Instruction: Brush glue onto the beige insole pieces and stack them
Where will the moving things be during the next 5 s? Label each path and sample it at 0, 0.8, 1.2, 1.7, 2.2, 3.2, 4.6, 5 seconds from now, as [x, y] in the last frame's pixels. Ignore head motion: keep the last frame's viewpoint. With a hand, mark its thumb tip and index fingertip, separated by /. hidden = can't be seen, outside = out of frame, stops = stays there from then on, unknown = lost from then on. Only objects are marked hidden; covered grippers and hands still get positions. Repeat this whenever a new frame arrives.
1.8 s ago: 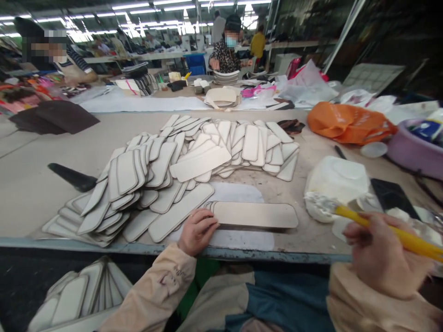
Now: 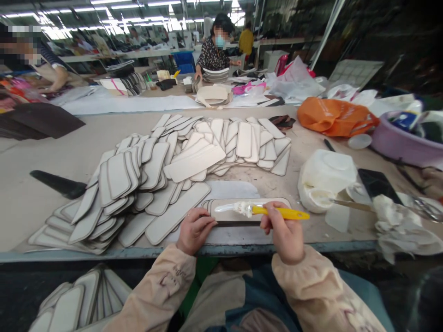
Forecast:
yellow-handled glue brush: [270, 212] [310, 215] [330, 220] [247, 205] [268, 210] [324, 210] [344, 210] [360, 208]
beige insole piece: [195, 162] [195, 162] [195, 162] [195, 162] [195, 162] [195, 162] [200, 158] [209, 154]
left hand: [213, 222]/[214, 220] [213, 221]/[214, 220] [213, 221]/[214, 220] [213, 221]/[215, 220] [213, 222]/[214, 220] [213, 221]/[215, 220] [192, 175]/[192, 172] [196, 170]/[199, 167]
right hand: [270, 205]/[264, 208] [308, 207]/[300, 218] [321, 209]/[314, 213] [245, 202]/[241, 204] [262, 204]/[258, 207] [317, 203]/[310, 209] [344, 203]/[332, 200] [353, 206]/[344, 198]

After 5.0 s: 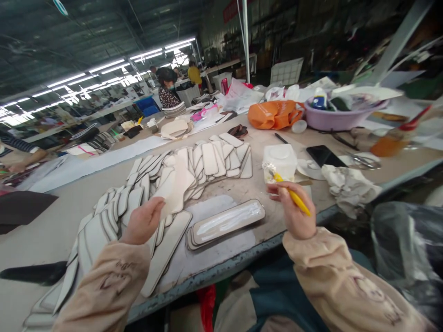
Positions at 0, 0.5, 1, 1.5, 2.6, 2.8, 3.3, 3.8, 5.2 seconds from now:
yellow-handled glue brush: [289, 191] [273, 196] [266, 197] [263, 198] [259, 200] [259, 200] [254, 200] [252, 211] [268, 187]
beige insole piece: [173, 187] [225, 225] [226, 223] [226, 221] [224, 223] [223, 222] [221, 224] [221, 224] [227, 222]
left hand: [165, 207]/[168, 202] [205, 227]/[207, 219] [192, 226]/[192, 221] [195, 238]/[193, 228] [196, 243]/[198, 236] [196, 243]/[198, 235] [197, 242]/[199, 234] [197, 242]/[199, 234] [230, 214]/[225, 220]
right hand: [282, 192]/[279, 187] [257, 204]/[267, 199] [253, 204]/[261, 200] [252, 204]/[260, 199] [252, 205]/[254, 201] [253, 206]/[254, 201] [249, 209]/[246, 207] [245, 218]/[245, 217] [252, 200]/[264, 192]

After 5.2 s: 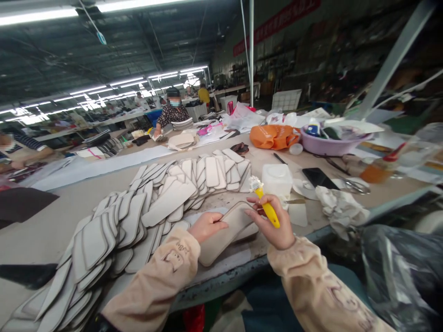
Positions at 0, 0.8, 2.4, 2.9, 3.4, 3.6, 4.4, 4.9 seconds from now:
yellow-handled glue brush: [264, 202] [279, 185] [280, 197] [268, 194] [282, 193] [276, 199] stops
beige insole piece: [226, 232] [252, 244] [257, 260] [254, 211] [265, 252] [256, 251] stops
beige insole piece with dark edge: [226, 232] [252, 244] [257, 260] [254, 211] [265, 252] [256, 251] stops
left hand: [229, 225]/[223, 231] [237, 266]/[259, 275] [261, 294]/[268, 291] unknown
right hand: [250, 212]/[261, 206] [263, 198]/[275, 189] [262, 204]/[274, 197] [255, 208]/[265, 196] [269, 203]/[276, 198] [265, 204]/[272, 198] [261, 207]/[273, 199] [260, 206]/[271, 199]

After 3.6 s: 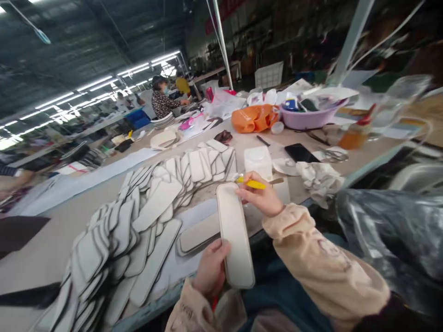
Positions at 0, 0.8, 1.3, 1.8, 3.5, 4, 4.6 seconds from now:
yellow-handled glue brush: [249, 183] [252, 183] [251, 182] [247, 178] hidden hidden [223, 235]
beige insole piece: [235, 235] [239, 234] [237, 236] [234, 231] hidden outside hidden
beige insole piece with dark edge: [235, 235] [239, 234] [237, 236] [234, 231] hidden outside hidden
left hand: [234, 241]/[238, 239] [240, 250]/[243, 241] [233, 236]/[240, 234] [231, 228]/[236, 227] unknown

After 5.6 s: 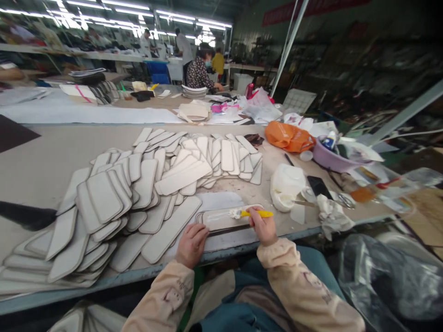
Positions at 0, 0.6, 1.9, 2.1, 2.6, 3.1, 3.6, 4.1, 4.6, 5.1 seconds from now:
yellow-handled glue brush: [251, 214] [243, 222] [309, 189] [304, 195] [300, 194] [296, 191] [278, 200] [266, 201] stops
beige insole piece: [183, 176] [183, 176] [183, 176] [183, 176] [190, 172] [209, 180] [243, 214] [238, 216] stops
left hand: [206, 234]/[210, 230] [207, 234]/[210, 231] [204, 232]/[206, 228] [190, 211]/[191, 205] [177, 188]/[177, 188] [190, 198]/[191, 197] [214, 212]/[212, 207] [212, 215]/[208, 210] [206, 231]/[209, 226] [207, 231]/[212, 226]
right hand: [251, 208]/[247, 213] [246, 217]/[241, 221] [318, 188]/[310, 190] [310, 189]/[304, 191] [304, 191]/[298, 192] [290, 198]/[288, 192] [268, 205]/[273, 201] [261, 206]/[261, 201] stops

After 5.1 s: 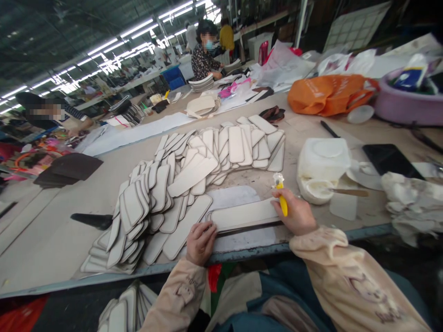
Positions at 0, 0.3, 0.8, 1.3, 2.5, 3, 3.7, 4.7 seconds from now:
yellow-handled glue brush: [281, 195] [281, 195] [246, 218] [291, 200] [294, 199] [293, 198] [297, 196] [297, 204]
beige insole piece: [245, 215] [245, 215] [248, 214] [247, 215] [255, 216] [254, 216] [259, 244] [270, 278]
beige insole piece with dark edge: hidden hidden hidden hidden hidden hidden [249, 233] [259, 258]
left hand: [214, 233]/[218, 227] [214, 233]/[220, 228] [215, 232]/[220, 227] [215, 232]/[220, 228] [245, 233]/[237, 208] [243, 214]/[245, 202] [250, 236]/[244, 230] [260, 284]/[264, 271]
right hand: [276, 202]/[275, 196] [277, 201]/[275, 197] [240, 231]/[242, 224] [279, 207]/[281, 203] [281, 205]/[285, 199] [281, 206]/[285, 199] [277, 201]/[291, 199] [278, 210]/[291, 204]

